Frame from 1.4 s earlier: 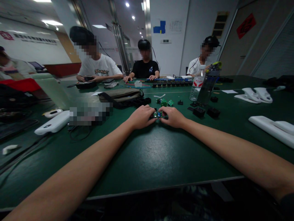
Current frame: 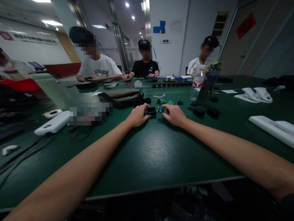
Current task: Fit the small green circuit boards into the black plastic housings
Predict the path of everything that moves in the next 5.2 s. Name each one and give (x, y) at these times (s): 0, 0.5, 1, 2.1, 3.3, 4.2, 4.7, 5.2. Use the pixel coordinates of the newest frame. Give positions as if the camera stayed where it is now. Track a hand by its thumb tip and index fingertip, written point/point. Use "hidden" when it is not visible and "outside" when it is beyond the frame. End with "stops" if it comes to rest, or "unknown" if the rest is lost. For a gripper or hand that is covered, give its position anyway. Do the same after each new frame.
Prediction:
small green circuit board with blue part: (161, 109) (160, 111) (160, 111) (160, 112) (162, 110) (161, 113) stops
right hand: (163, 114)/(160, 109) (162, 115)/(159, 110) (162, 116)/(159, 111) (161, 116)/(159, 112) (163, 115)/(162, 109) (163, 117)/(161, 112) stops

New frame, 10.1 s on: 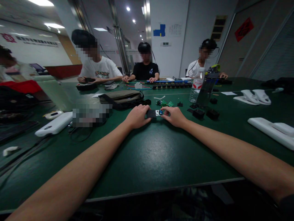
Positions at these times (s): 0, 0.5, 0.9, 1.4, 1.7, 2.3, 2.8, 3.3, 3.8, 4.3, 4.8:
small green circuit board with blue part: (159, 113) (159, 113) (160, 112) (159, 113) (159, 113) (160, 113) (161, 112) (161, 113) (160, 114) (159, 117) (158, 120)
right hand: (162, 117)/(159, 112) (162, 117)/(159, 113) (162, 116)/(160, 111) (162, 116)/(159, 112) (161, 117)/(159, 112) (161, 117)/(159, 112) (162, 116)/(160, 112) (162, 117)/(160, 112) (160, 118)/(158, 113) (159, 121)/(158, 118) (157, 119)/(161, 123)

